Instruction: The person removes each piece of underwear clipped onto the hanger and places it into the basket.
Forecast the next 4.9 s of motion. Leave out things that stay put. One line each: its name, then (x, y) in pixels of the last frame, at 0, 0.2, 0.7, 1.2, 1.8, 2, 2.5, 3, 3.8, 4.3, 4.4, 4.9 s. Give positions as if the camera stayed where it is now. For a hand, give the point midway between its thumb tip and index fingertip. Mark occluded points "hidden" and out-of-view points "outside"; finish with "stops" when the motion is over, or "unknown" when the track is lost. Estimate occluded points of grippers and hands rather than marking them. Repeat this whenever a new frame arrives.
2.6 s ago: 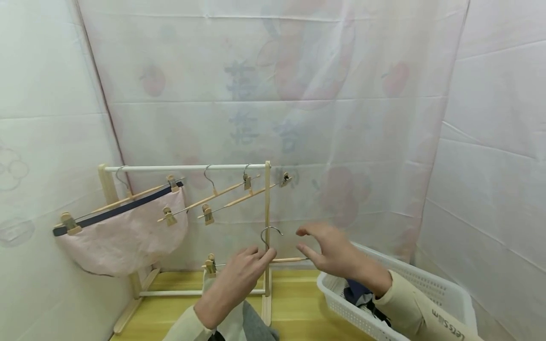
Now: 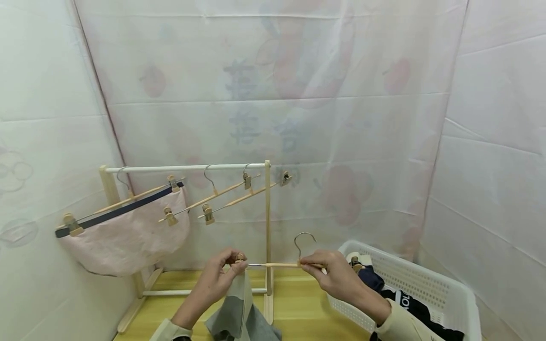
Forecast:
wooden clip hanger: (299, 265) (299, 265) (296, 262) (292, 262) (283, 261) (277, 263) (267, 271) (249, 269) (209, 276) stops
gray underwear: (241, 313) (241, 313) (247, 335) (247, 335) (247, 335) (247, 335) (247, 335) (247, 335) (223, 333) (222, 332) (222, 333) (231, 338)
left hand: (248, 265) (247, 266) (245, 263) (242, 255) (275, 270) (279, 271) (272, 276) (253, 274) (214, 283) (212, 286) stops
right hand: (304, 271) (303, 271) (301, 267) (301, 270) (294, 268) (290, 269) (282, 276) (267, 286) outside outside outside outside

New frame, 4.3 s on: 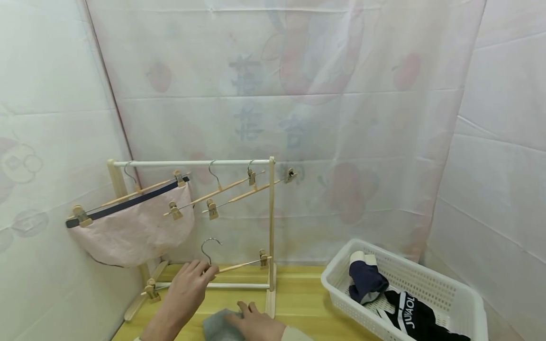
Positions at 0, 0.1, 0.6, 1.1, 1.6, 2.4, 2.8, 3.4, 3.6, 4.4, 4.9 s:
gray underwear: (223, 326) (223, 326) (232, 332) (270, 323) (340, 276) (357, 269) (352, 276) (346, 284) stops
right hand: outside outside outside (277, 327) (351, 266) (374, 259) (367, 270) (358, 289) (360, 293) (332, 244) (300, 224)

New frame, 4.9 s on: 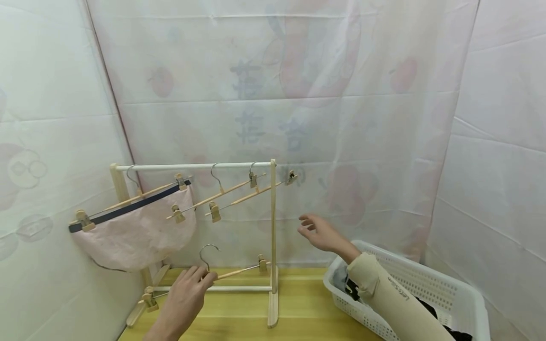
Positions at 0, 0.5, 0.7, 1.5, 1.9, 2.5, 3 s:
wooden clip hanger: (208, 278) (208, 278) (208, 277) (189, 254) (169, 239) (157, 222) hidden
left hand: (214, 286) (214, 286) (214, 285) (195, 259) (176, 243) (163, 224) unknown
right hand: (301, 225) (281, 212) (277, 209) stops

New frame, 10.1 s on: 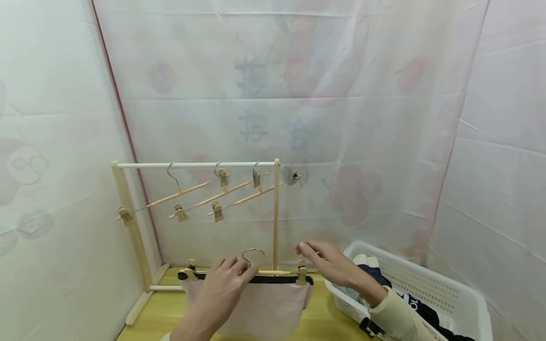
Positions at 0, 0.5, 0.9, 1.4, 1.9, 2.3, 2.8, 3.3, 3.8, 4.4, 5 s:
pink underwear with navy waistband: (256, 305) (276, 308) (282, 308) (289, 305) (290, 305) (289, 310) (263, 320) (265, 319) (267, 320) (268, 321) (264, 323)
wooden clip hanger: (249, 273) (269, 274) (274, 274) (280, 272) (281, 273) (282, 273) (282, 273) (284, 273) (287, 273) (289, 274) (296, 274)
left hand: (251, 278) (276, 280) (280, 281) (287, 279) (288, 280) (289, 281) (288, 281) (291, 281) (292, 282) (296, 284) (288, 276)
right hand: (302, 251) (316, 277) (320, 279) (325, 279) (326, 278) (327, 278) (326, 272) (315, 266) (302, 276) (303, 287) (311, 284)

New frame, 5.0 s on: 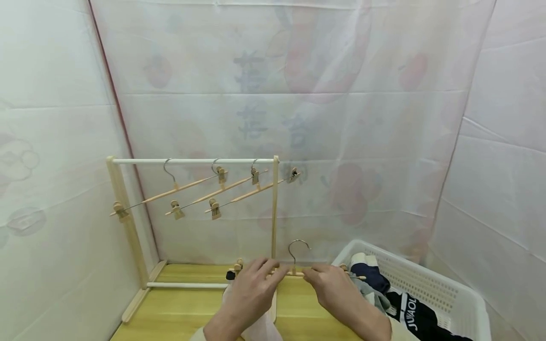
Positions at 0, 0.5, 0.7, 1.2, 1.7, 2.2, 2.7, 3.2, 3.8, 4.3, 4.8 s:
pink underwear with navy waistband: (260, 327) (252, 318) (249, 320) (245, 320) (246, 317) (244, 323) (245, 340) stops
wooden clip hanger: (294, 274) (298, 272) (298, 273) (297, 273) (296, 274) (297, 274) (297, 273) (296, 272) (292, 271) (285, 277) (280, 280)
left hand: (286, 276) (255, 262) (251, 267) (247, 270) (246, 273) (245, 275) (246, 274) (247, 269) (267, 275) (285, 284) (288, 287)
right hand: (309, 285) (312, 281) (312, 281) (310, 281) (311, 283) (310, 283) (310, 280) (309, 280) (305, 280) (298, 288) (298, 293)

